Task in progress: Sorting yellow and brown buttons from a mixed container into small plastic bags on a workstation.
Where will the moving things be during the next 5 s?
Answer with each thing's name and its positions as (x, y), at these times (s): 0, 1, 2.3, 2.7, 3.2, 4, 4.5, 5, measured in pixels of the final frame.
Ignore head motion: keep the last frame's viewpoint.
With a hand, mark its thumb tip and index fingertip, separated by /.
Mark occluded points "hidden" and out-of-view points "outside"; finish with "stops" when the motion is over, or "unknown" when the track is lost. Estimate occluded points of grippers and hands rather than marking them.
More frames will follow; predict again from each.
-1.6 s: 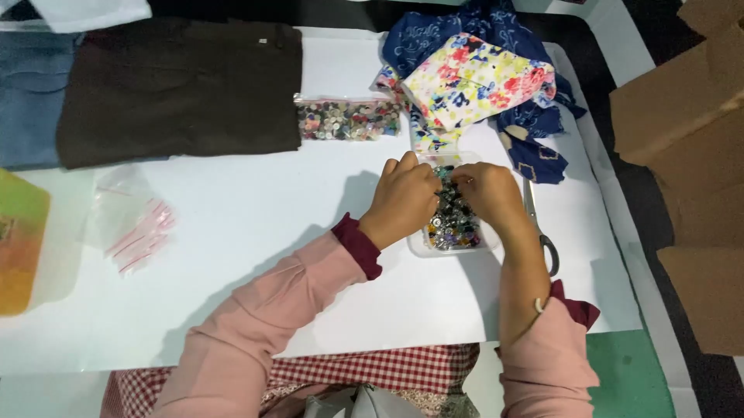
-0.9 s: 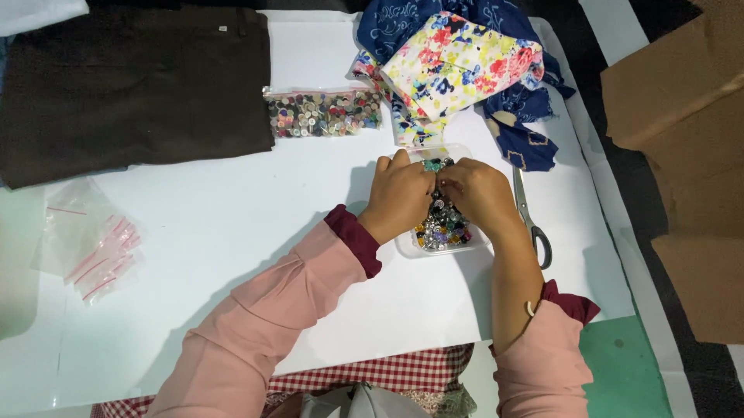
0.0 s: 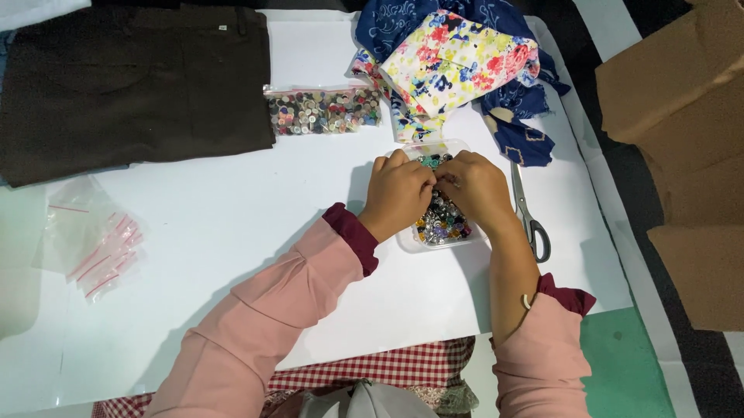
brown shiny button: hidden (423, 178) (311, 177) (312, 183) (313, 190) stops
brown shiny button: hidden hidden hidden hidden hidden hidden (414, 175) (363, 167)
brown shiny button: hidden hidden hidden hidden hidden hidden (435, 157) (389, 160)
left hand: (427, 186)/(430, 183) (415, 173)/(421, 169) (296, 183)/(301, 178) (293, 179)/(297, 167) (393, 190)/(394, 186) (415, 169)/(413, 179) (412, 180)/(412, 177) (360, 172)/(356, 168)
right hand: (443, 185)/(438, 176) (430, 187)/(427, 179) (323, 181)/(313, 171) (325, 179)/(317, 166) (436, 172)/(430, 168) (436, 176)/(432, 173) (439, 161)/(439, 159) (390, 167)/(385, 149)

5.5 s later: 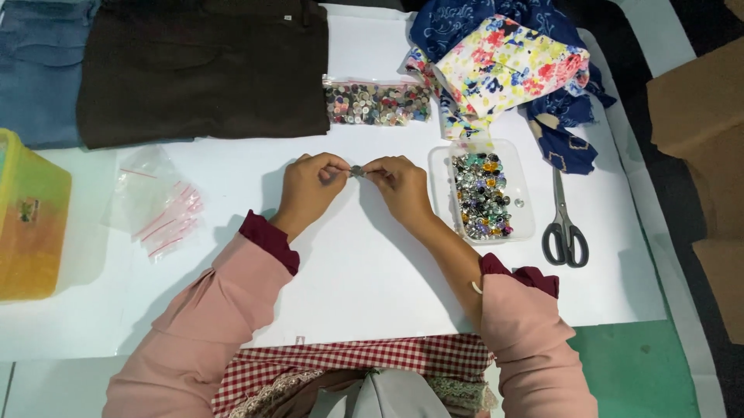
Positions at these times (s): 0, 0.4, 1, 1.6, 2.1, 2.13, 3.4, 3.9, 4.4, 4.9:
brown shiny button: hidden hidden hidden hidden hidden hidden hidden (375, 179) (351, 178) (349, 177)
brown shiny button: hidden hidden hidden hidden hidden hidden hidden (458, 153) (362, 176) (364, 183)
left hand: (345, 176)/(345, 172) (345, 175)/(350, 169) (447, 195)/(454, 192) (462, 168)/(467, 181) (463, 163)/(468, 165) (463, 163)/(469, 165) (475, 170)/(491, 160) (369, 187)/(380, 178) (343, 187)/(349, 176) (345, 185)/(349, 169)
right hand: (375, 176)/(367, 170) (373, 177)/(364, 172) (499, 155)/(489, 149) (491, 170)/(484, 160) (489, 173)/(485, 167) (489, 173)/(485, 168) (490, 164)/(490, 157) (460, 153)/(462, 147) (367, 180)/(364, 174) (376, 177)/(373, 166)

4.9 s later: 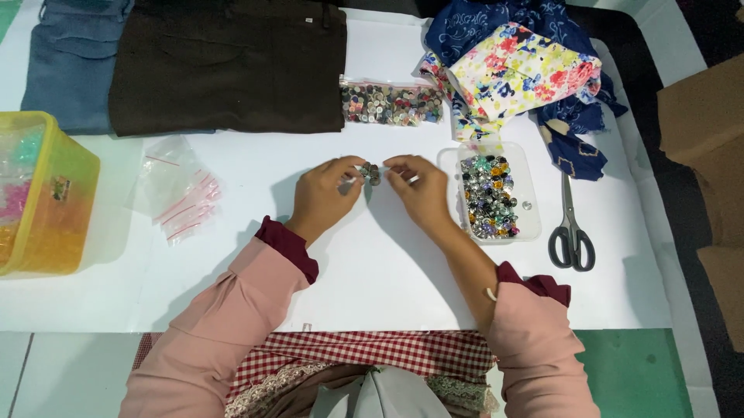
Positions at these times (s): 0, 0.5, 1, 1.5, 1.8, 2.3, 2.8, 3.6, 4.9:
small clear zip bag: hidden hidden hidden hidden hidden hidden hidden (182, 207) (202, 172)
brown shiny button: hidden hidden hidden hidden (479, 162) (367, 175) (361, 187) stops
brown shiny button: hidden hidden hidden (501, 170) (500, 166) (400, 183) (375, 189) stops
left hand: (358, 181)/(362, 165) (420, 179)/(428, 170) (477, 161)/(475, 172) (481, 168)/(477, 172) (479, 166)/(476, 162) (362, 179)/(362, 178) (352, 189)/(349, 190) (160, 203)/(143, 174) (204, 178)/(204, 174)
right hand: (388, 174)/(385, 163) (507, 164)/(504, 156) (492, 184)/(490, 174) (502, 172)/(504, 166) (497, 167)/(509, 157) (405, 186)/(399, 179) (379, 188)/(378, 182) (218, 195)/(202, 187) (213, 153)/(209, 144)

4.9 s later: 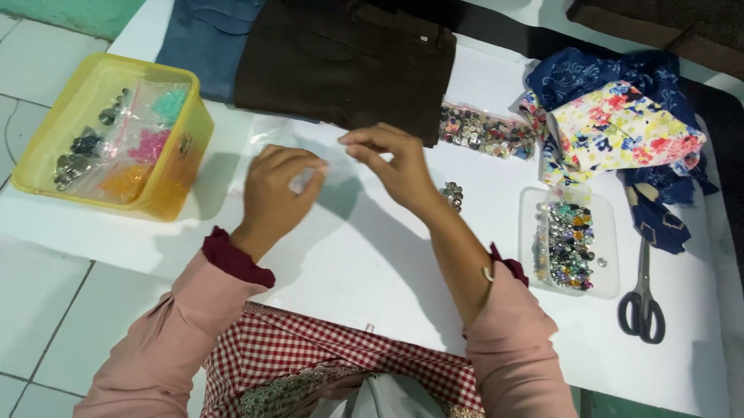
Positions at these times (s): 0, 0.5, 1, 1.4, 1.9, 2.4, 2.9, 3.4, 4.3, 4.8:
small clear zip bag: (325, 163) (436, 160) (431, 171) (438, 181) (438, 178) (431, 175) stops
left hand: (321, 168)/(325, 165) (438, 165)/(438, 164) (424, 174)/(421, 174) (449, 195)/(434, 175) (458, 194)/(450, 156) (443, 184)/(439, 157) (448, 189)/(441, 156) (446, 185)/(438, 153) (446, 189)/(438, 160) (448, 191)/(443, 159)
right hand: (344, 148)/(342, 139) (453, 158)/(455, 134) (442, 169)/(438, 164) (450, 178)/(441, 170) (445, 181)/(441, 173) (455, 163)/(455, 154) (461, 184)/(450, 182) (462, 158)/(462, 147) (467, 196)/(458, 187) (454, 195)/(443, 190)

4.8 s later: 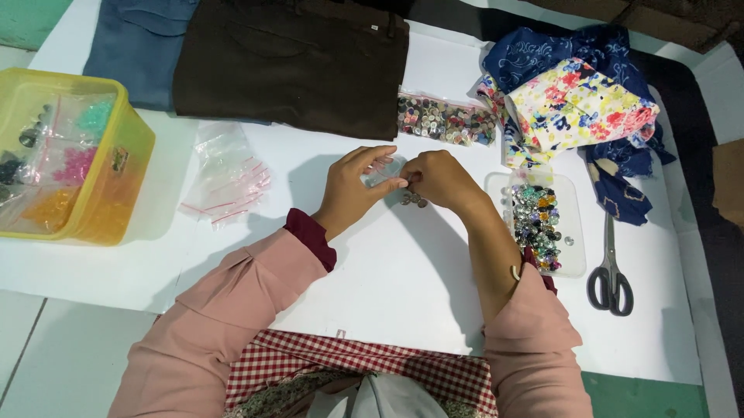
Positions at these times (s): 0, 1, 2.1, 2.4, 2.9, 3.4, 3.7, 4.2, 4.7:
left hand: (404, 182)/(396, 150) (408, 181)/(389, 158) (402, 179)/(393, 146) (406, 180)/(393, 150) (407, 179)/(394, 151) (402, 184)/(395, 149) (400, 184)/(394, 147) (408, 185)/(392, 163) (393, 179)/(391, 129)
right hand: (415, 185)/(403, 181) (397, 162)/(391, 151) (416, 173)/(411, 162) (402, 161)/(397, 145) (415, 149)/(409, 134) (420, 205)/(410, 195) (423, 184)/(416, 182) (394, 157)/(393, 151) (407, 166)/(398, 158)

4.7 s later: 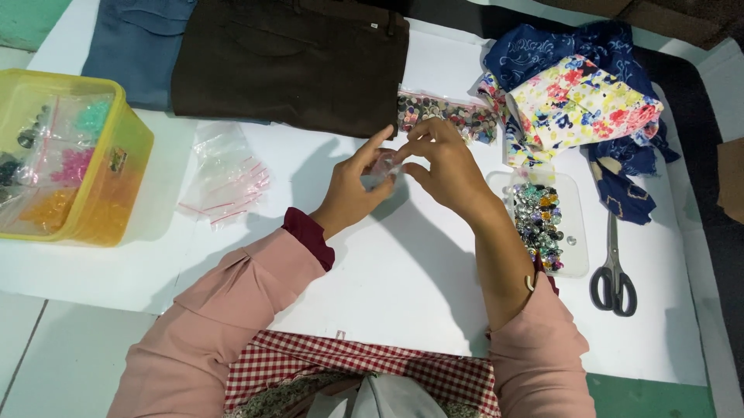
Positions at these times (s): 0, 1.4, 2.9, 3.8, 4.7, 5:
small clear zip bag: (382, 168) (123, 223) hidden hidden hidden hidden
left hand: (392, 178)/(390, 127) (135, 231)/(120, 209) (194, 152)/(203, 148) (514, 222)/(513, 225) (532, 211)/(538, 204) (534, 201)/(544, 196)
right hand: (407, 164)/(397, 157) (147, 213)/(139, 206) (260, 185)/(242, 183) (551, 243)/(545, 221) (555, 218)/(555, 198) (560, 216)/(557, 198)

